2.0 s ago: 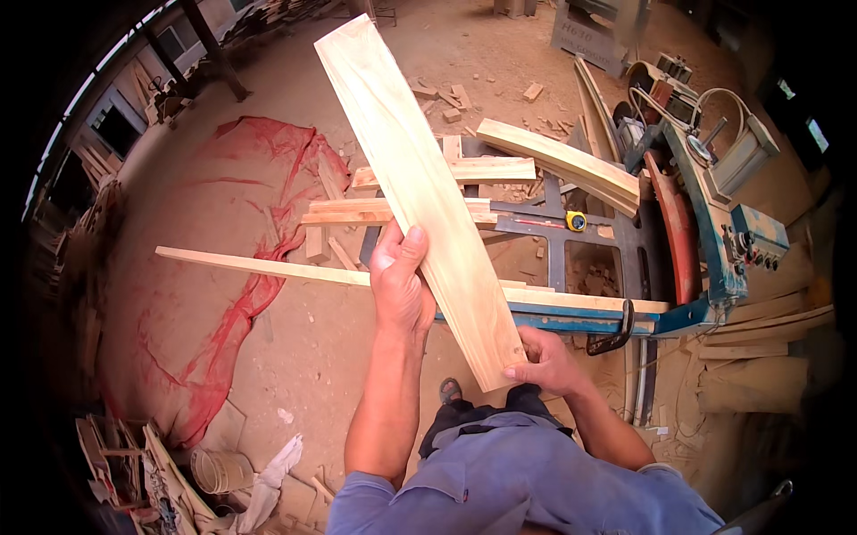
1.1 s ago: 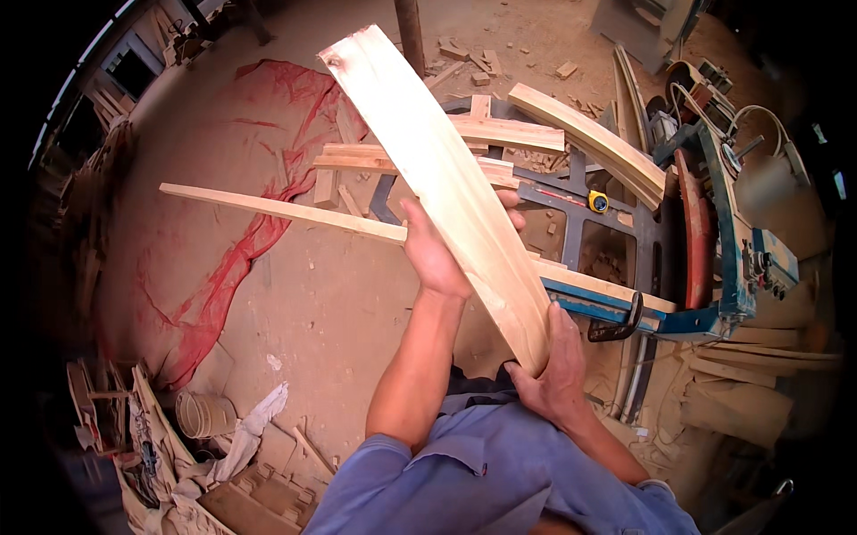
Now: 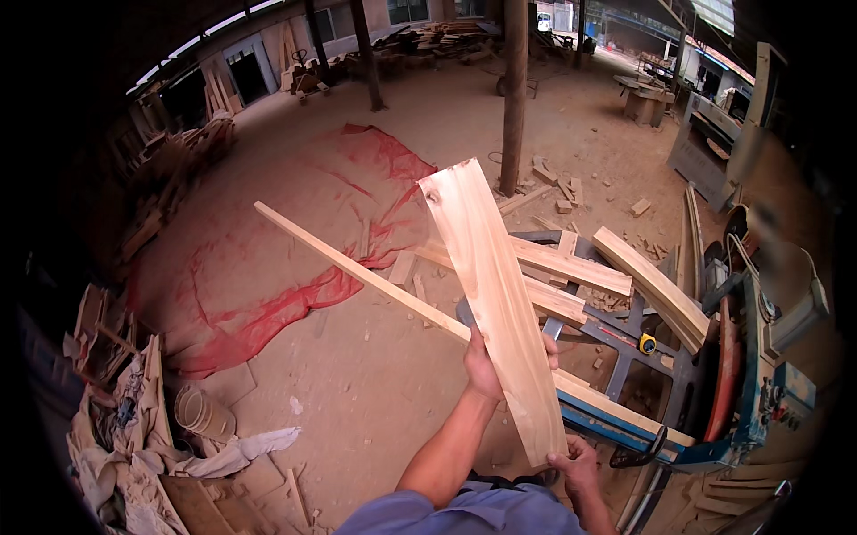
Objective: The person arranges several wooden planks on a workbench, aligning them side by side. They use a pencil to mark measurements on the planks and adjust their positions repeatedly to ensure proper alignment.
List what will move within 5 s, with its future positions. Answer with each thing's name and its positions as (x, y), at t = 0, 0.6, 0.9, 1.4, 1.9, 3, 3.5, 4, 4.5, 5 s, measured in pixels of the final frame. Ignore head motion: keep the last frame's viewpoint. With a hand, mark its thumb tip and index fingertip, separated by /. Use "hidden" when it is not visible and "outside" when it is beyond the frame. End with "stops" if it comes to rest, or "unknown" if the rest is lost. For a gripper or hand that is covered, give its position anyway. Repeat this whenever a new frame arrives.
pale wooden plank with edge knot: (498, 305) (481, 322) (481, 344) (465, 317) (529, 287) (577, 333) (583, 314) (627, 274) (641, 280) (639, 291)
left hand: (466, 321)/(536, 321) (434, 303)/(478, 275) (410, 316)/(457, 284) (426, 318)/(467, 292) (543, 317)/(524, 282) (573, 307)/(550, 298) (566, 296)/(555, 290) (634, 276)/(626, 274) (640, 296)/(639, 303) (642, 307)/(640, 307)
right hand: (548, 458)/(554, 441) (577, 431)/(583, 414) (583, 424)/(587, 406) (556, 436)/(593, 401) (550, 449)/(552, 417) (611, 408)/(609, 390) (642, 370)/(649, 360) (669, 340)/(685, 310) (686, 333)/(691, 304) (651, 370)/(678, 336)

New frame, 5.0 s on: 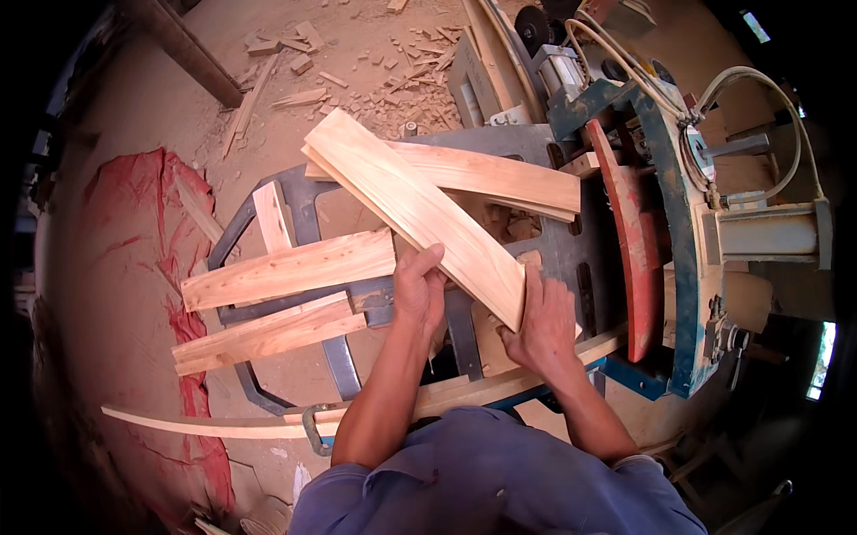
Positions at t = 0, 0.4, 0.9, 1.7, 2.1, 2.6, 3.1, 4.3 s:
pale wooden plank with edge knot: (422, 211) (379, 285) (376, 320) (371, 317) (371, 316) (368, 315) (358, 346) (325, 354)
pale wooden plank: (408, 225) (368, 306) hidden hidden hidden (388, 314) (382, 320) (363, 335)
knotty reddish wooden plank: (475, 171) (475, 171) (475, 171) (475, 171) (475, 171) (475, 171) (475, 171) (447, 173)
left hand: (439, 248)/(440, 225) (393, 327)/(389, 298) (420, 324)/(358, 330) (412, 323)/(356, 335) (412, 322)/(357, 336) (407, 326)/(358, 332) (366, 354)/(356, 329) (351, 353)/(294, 353)
right hand: (507, 328)/(531, 263) (447, 408)/(478, 345) (437, 417)/(456, 360) (439, 422)/(454, 368) (439, 421)/(454, 369) (441, 416)/(458, 357) (444, 387)/(445, 349) (474, 222)/(481, 172)

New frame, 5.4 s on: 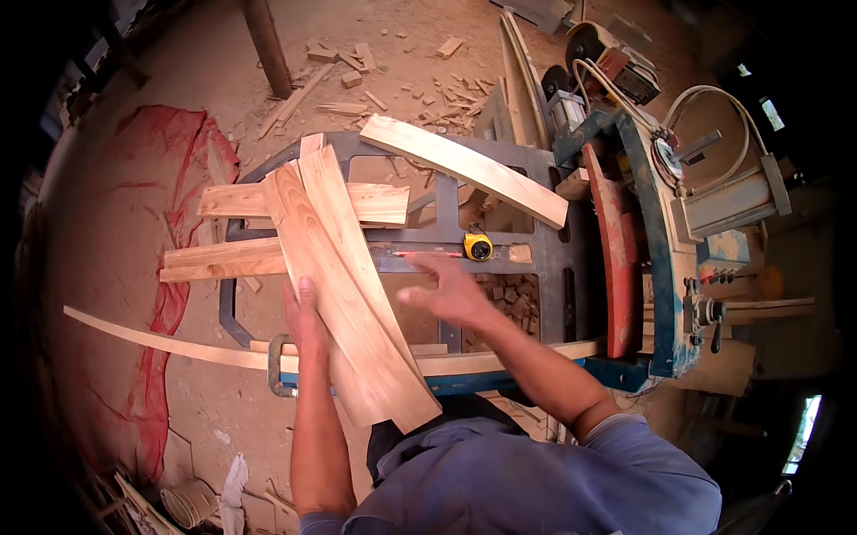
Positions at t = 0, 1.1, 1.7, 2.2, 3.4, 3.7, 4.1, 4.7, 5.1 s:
knotty reddish wooden plank: (341, 294) (344, 287) (321, 295) (303, 285) (278, 286) (309, 276) (310, 308) (327, 310) (324, 305)
light smooth wooden plank: (469, 163) (377, 264) (366, 317) (345, 285) (318, 284) (353, 278) (361, 303) (355, 306) (363, 300)
left hand: (307, 281)/(291, 281) (339, 276)/(300, 275) (333, 290)/(306, 270) (320, 270)/(277, 261) (288, 288)/(274, 287) (322, 281)/(289, 277) (339, 289)/(304, 286) (324, 343)/(299, 311) (329, 307)/(320, 293)
right hand: (403, 295)/(411, 256) (416, 325)/(432, 281) (411, 390)/(425, 350) (701, 355)/(701, 346) (698, 298)/(704, 288) (650, 384)/(652, 380) (517, 430)/(516, 422) (399, 355)/(407, 319) (387, 371)/(390, 318)

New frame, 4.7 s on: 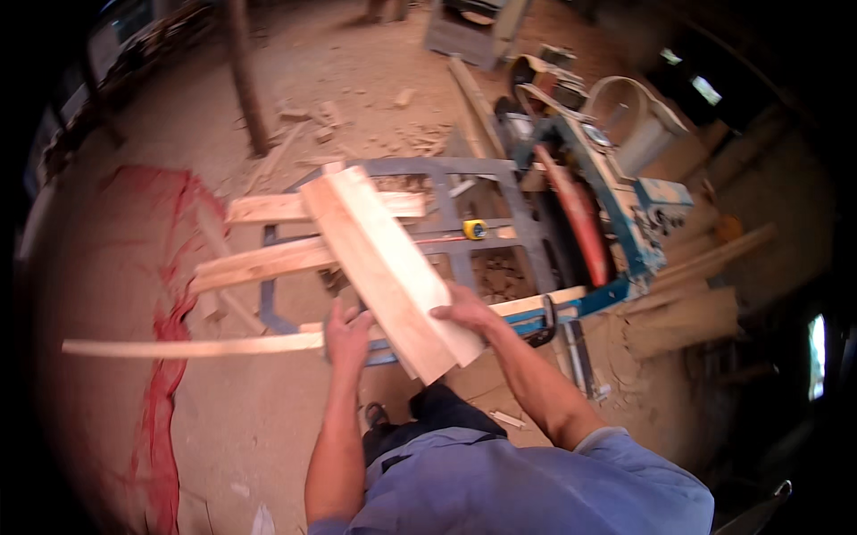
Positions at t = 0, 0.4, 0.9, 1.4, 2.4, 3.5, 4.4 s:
knotty reddish wooden plank: (375, 278) (367, 282) (368, 278) (326, 282) (277, 294) (253, 286) (191, 267)
light smooth wooden plank: (404, 261) (399, 271) (402, 271) (363, 274) (268, 279) hidden hidden
speckled wooden plank: (288, 207) (288, 207) (288, 207) (288, 207) (288, 207) (288, 207) (309, 265)
wooden plank with notched end: (274, 261) (274, 261) (274, 261) (274, 261) (274, 261) (274, 261) (309, 261)
left hand: (371, 314)/(340, 298) (369, 287)/(355, 285) (365, 287)/(354, 285) (325, 284)/(316, 268) (294, 297)/(255, 263) (261, 288)/(225, 265) (181, 299)/(157, 262)
right hand: (434, 315)/(432, 291) (429, 325)/(418, 293) (417, 308)/(408, 288) (360, 322)/(373, 294) (284, 363)/(299, 331) (383, 291)/(379, 278) (313, 277)/(293, 242)

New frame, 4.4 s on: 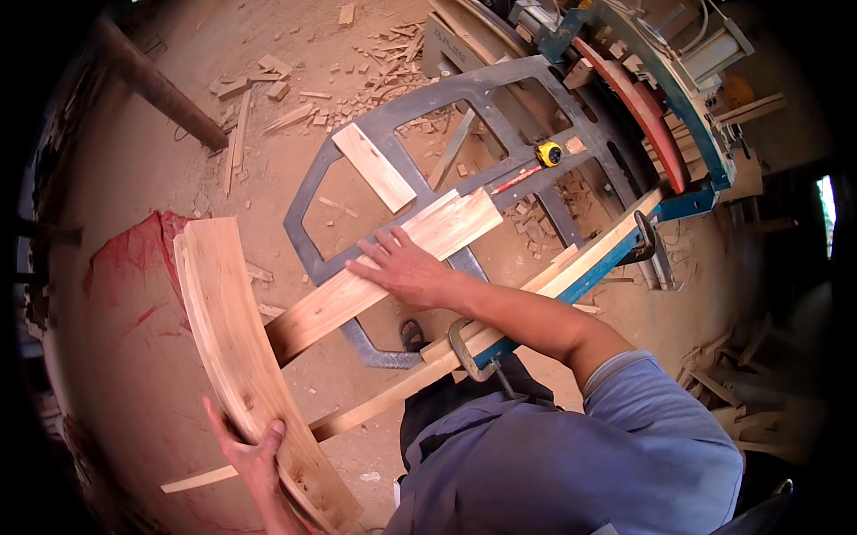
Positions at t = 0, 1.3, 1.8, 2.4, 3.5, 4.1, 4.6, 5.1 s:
pale wooden plank with edge knot: hidden (425, 239) (473, 224) (449, 222) stops
pale wooden plank: hidden (430, 250) (474, 239) (450, 238) stops
knotty reddish wooden plank: (254, 374) (495, 264) (551, 256) (499, 282) (510, 289) (529, 311) (497, 324) (491, 317)
light smooth wooden plank: hidden (440, 262) (481, 255) (452, 257) stops
speckled wooden plank: (382, 272) (356, 193) stops
wooden plank with notched end: (375, 263) (344, 218) stops
left hand: (279, 425)/(212, 395) (423, 306)/(430, 245) (476, 289)/(486, 228) (343, 343)/(313, 340) (329, 359)/(333, 346) (287, 396)/(294, 388) (305, 379)/(310, 372) (334, 371)/(311, 370)
right hand: (396, 285)/(352, 260) (558, 227)/(565, 212) (577, 200)/(576, 187) (576, 221)/(575, 201) (581, 227)/(576, 217) (611, 241)/(614, 232) (614, 226)/(616, 219) (594, 215)/(587, 202)

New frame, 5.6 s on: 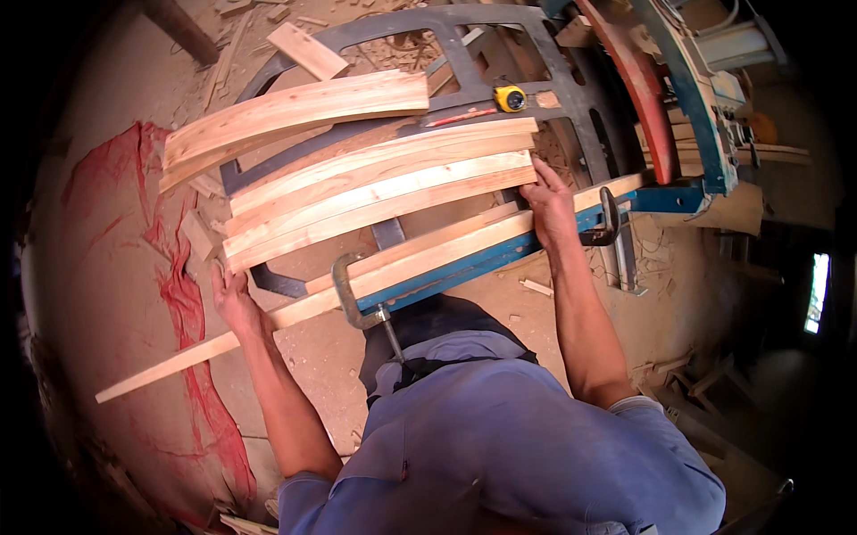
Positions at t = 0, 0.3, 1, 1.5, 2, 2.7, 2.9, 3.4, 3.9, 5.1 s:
knotty reddish wooden plank: (382, 210) (399, 205) (391, 219) (359, 254) (359, 254) hidden hidden hidden hidden hidden
light smooth wooden plank: (382, 191) (382, 191) (378, 190) (383, 197) (374, 223) (389, 227) (385, 231) (378, 227) (379, 207) (379, 200)
left hand: (241, 275)/(218, 265) (238, 273)/(220, 262) (238, 269)/(225, 256) (227, 248)/(241, 244) (199, 306)/(189, 275) (182, 307)/(179, 287) (180, 310)/(177, 292) (192, 291)/(186, 280) (210, 282)/(198, 275) (202, 252)/(188, 247)
right hand: (526, 188)/(527, 159) (516, 203)/(524, 157) (518, 197)/(515, 159) (539, 150)/(536, 150) (548, 180)/(545, 154) (567, 172)/(570, 166) (573, 177)/(575, 169) (566, 168)/(563, 155) (552, 158)/(544, 144) (543, 144)/(542, 145)

